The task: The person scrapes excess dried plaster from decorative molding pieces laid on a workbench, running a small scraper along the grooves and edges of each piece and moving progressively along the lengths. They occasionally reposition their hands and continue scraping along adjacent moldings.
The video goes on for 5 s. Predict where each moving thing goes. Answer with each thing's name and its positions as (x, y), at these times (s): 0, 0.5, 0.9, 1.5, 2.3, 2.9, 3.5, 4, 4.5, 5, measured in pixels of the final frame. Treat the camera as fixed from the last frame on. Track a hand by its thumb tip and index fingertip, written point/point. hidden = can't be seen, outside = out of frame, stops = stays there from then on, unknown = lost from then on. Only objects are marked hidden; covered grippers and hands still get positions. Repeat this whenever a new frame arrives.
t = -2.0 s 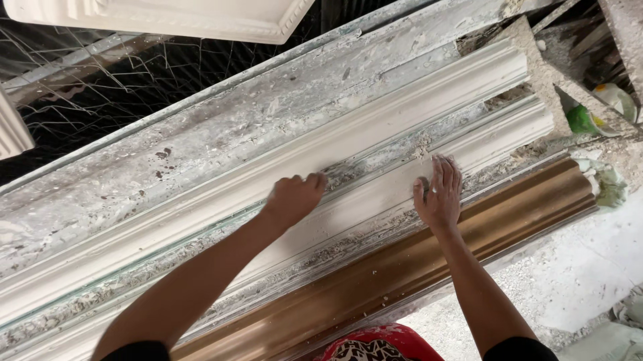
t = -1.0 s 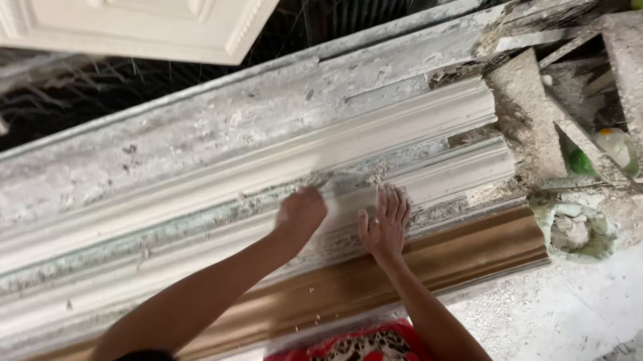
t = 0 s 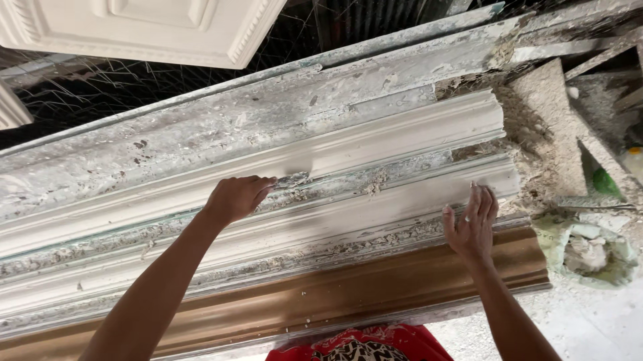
small metal scraper with purple handle: (282, 183) (291, 166) (256, 186) (300, 178) (327, 176) (313, 177) (288, 195) (312, 188) (320, 187) (352, 176)
left hand: (270, 190)/(274, 181) (282, 174)/(285, 171) (248, 195)/(252, 185) (281, 190)/(286, 181) (305, 184)/(323, 171) (298, 187)/(302, 179) (265, 207)/(284, 196) (285, 203)/(304, 186) (299, 197)/(322, 182) (327, 191)/(342, 176)

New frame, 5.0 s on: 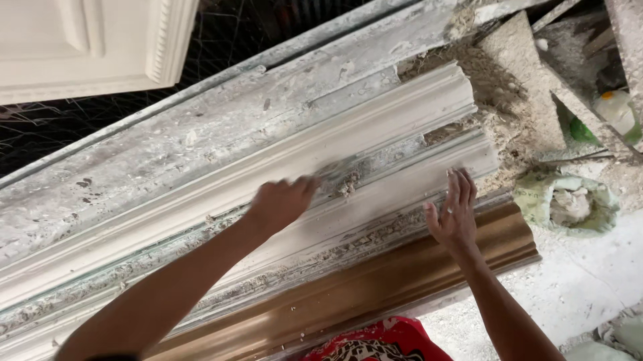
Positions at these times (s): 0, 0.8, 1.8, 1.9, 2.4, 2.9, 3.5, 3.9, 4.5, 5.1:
small metal scraper with purple handle: (323, 174) (295, 172) (398, 126) (443, 113) (340, 165) (443, 114) (340, 170) (472, 114) (450, 127) (316, 212)
left hand: (301, 195)/(314, 176) (284, 182)/(275, 184) (390, 135)/(376, 137) (426, 117)/(422, 123) (316, 177)/(332, 159) (429, 127)/(425, 127) (330, 190)/(337, 181) (469, 134)/(463, 139) (451, 152)/(447, 137) (314, 234)/(300, 209)
right hand: (429, 200)/(451, 172) (425, 198)/(449, 170) (418, 200)/(443, 171) (419, 199)/(443, 171) (418, 204)/(441, 175) (425, 196)/(448, 168) (424, 197)/(448, 169) (426, 199)/(446, 172) (423, 202)/(442, 171) (429, 180)/(433, 169)

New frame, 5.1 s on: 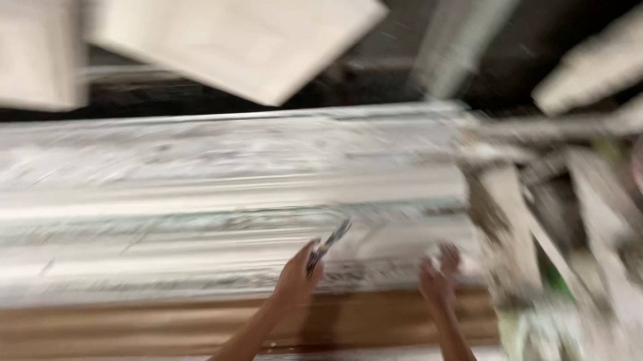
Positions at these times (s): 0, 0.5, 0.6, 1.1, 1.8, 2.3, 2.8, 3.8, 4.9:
small metal scraper with purple handle: (329, 244) outside outside outside outside outside outside outside outside
left hand: (321, 262)/(316, 238) outside outside outside outside outside outside outside outside
right hand: (424, 257)/(430, 247) (215, 305)/(222, 298) (181, 335)/(191, 329) outside outside outside outside outside outside

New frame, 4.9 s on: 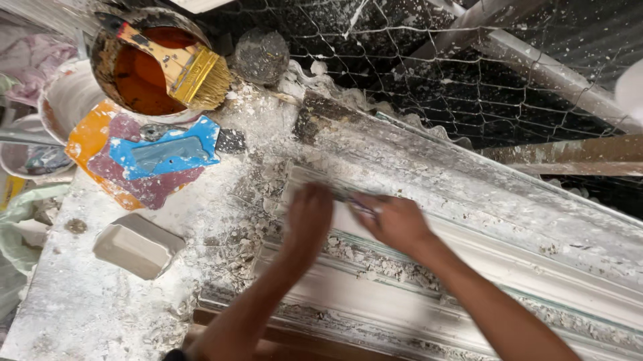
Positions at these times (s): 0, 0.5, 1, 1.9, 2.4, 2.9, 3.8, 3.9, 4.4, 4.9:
small metal scraper with purple handle: (350, 201) (337, 194) (325, 188) (331, 186) (330, 172) (325, 168) (338, 198) (340, 196) (316, 189) (341, 192)
left hand: (319, 202)/(319, 191) (305, 209)/(309, 182) (294, 193)/(296, 185) (307, 192)/(305, 183) (312, 203)/(302, 180) (311, 204)/(302, 180) (344, 221)/(347, 216) (340, 217)/(336, 205) (276, 184)/(312, 178) (291, 177)/(335, 185)
right hand: (355, 212)/(350, 194) (340, 205)/(336, 188) (336, 203)/(332, 181) (336, 204)/(337, 185) (350, 188)/(351, 188) (338, 181)/(345, 189) (352, 257)/(357, 224) (388, 274)/(399, 267) (487, 301)/(503, 287) (482, 299)/(502, 285)

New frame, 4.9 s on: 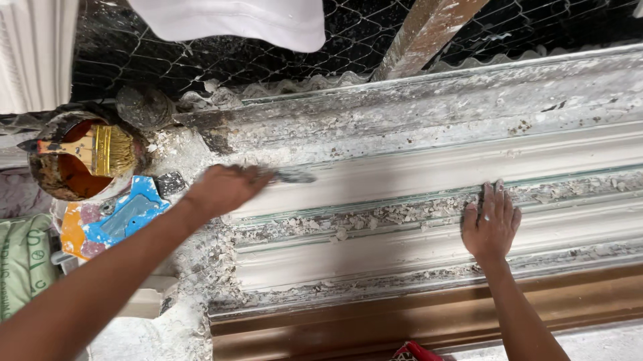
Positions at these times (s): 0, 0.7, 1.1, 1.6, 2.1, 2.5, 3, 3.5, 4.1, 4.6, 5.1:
small metal scraper with purple handle: (279, 175) (259, 176) (390, 157) (266, 164) (271, 164) (297, 171) (280, 174) (307, 171) (384, 159) (462, 151) (296, 159)
left hand: (226, 185)/(271, 172) (221, 183)/(255, 170) (369, 156)/(369, 157) (234, 166)/(239, 159) (242, 171)/(261, 156) (264, 181)/(293, 167) (244, 186)/(274, 170) (264, 183)/(301, 171) (355, 165)/(369, 158) (439, 156)/(437, 153) (287, 170)/(286, 164)

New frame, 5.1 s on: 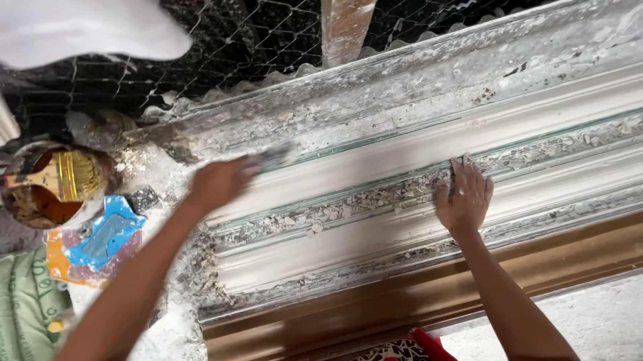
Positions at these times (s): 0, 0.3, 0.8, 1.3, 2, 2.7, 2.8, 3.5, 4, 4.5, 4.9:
small metal scraper with purple handle: (266, 158) (361, 132) (408, 113) (319, 148) (351, 134) (419, 123) (443, 114) (476, 110) (486, 109) (488, 112) (480, 109)
left hand: (258, 170)/(258, 164) (353, 143)/(348, 141) (404, 122)/(392, 125) (285, 162)/(316, 140) (331, 144)/(342, 131) (400, 136)/(400, 125) (417, 120)/(432, 109) (451, 116)/(467, 110) (457, 115)/(474, 105) (465, 123)/(475, 111) (445, 118)/(471, 106)
right hand: (443, 181)/(455, 160) (445, 176)/(457, 153) (431, 175)/(448, 154) (528, 138)/(550, 114) (530, 146)/(553, 120) (538, 147)/(556, 122) (541, 145)/(561, 120) (545, 151)/(555, 129) (537, 152)/(554, 129) (532, 153)/(551, 131) (539, 150)/(557, 126)

